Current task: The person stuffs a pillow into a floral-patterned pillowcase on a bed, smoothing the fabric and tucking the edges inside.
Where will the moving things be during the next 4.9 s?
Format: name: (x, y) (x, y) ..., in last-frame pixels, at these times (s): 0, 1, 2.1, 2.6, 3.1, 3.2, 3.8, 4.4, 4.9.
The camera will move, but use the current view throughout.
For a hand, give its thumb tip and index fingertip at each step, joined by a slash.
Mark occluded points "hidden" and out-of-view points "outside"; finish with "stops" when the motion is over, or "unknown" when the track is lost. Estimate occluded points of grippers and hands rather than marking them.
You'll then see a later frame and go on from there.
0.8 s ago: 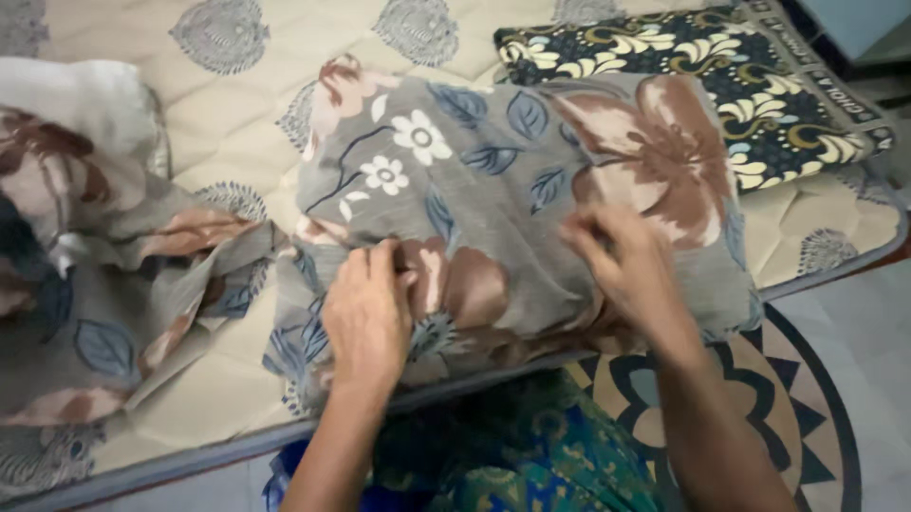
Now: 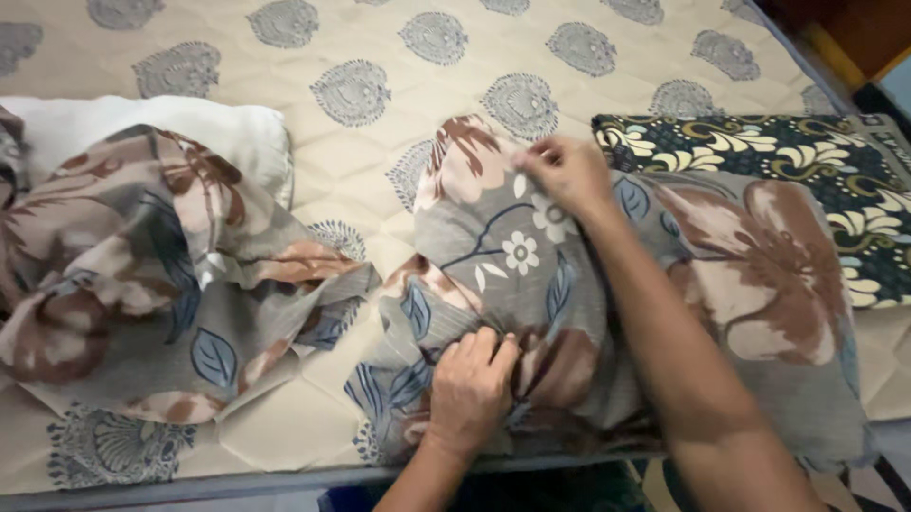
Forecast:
pillow in grey floral pillowcase: (619, 306) (628, 320) (668, 126) (571, 284) (561, 281) (562, 285) (584, 307) (582, 305) (591, 306)
left hand: (512, 353)/(512, 342) (524, 315)/(533, 301) (439, 136)/(426, 112) (315, 308)/(315, 306) (562, 347)/(557, 318) (553, 346)/(555, 327) (576, 380)/(576, 373) (582, 371)/(582, 361) (550, 284)/(528, 258)
right hand: (519, 158)/(535, 156) (601, 198)/(615, 209) outside (753, 387)/(776, 383) (788, 287)/(800, 294) (809, 293)/(821, 299) (679, 198)/(682, 183) (566, 146)/(563, 152) (552, 183)/(561, 187)

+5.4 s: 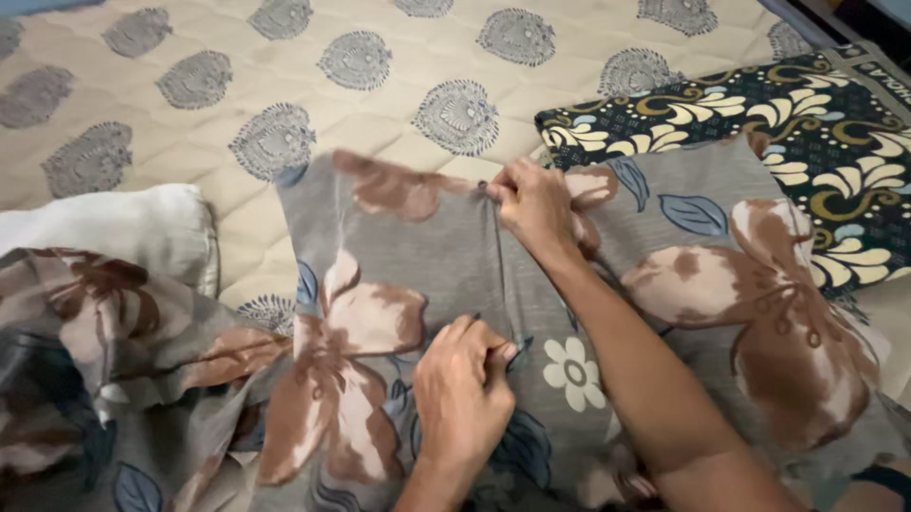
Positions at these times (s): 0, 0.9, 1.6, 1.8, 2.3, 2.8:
pillow in grey floral pillowcase: (567, 334) (562, 338) (566, 342) (564, 348) (558, 356) (552, 356)
left hand: (507, 350)/(497, 353) (423, 257)/(421, 254) (444, 253)/(411, 247) (409, 267)/(402, 270) (445, 276)/(442, 274) (453, 314)/(440, 318)
right hand: (490, 189)/(501, 188) (482, 185)/(484, 176) (489, 199)/(502, 199) (479, 213)/(490, 208) (453, 258)/(458, 243) (467, 284)/(445, 236)

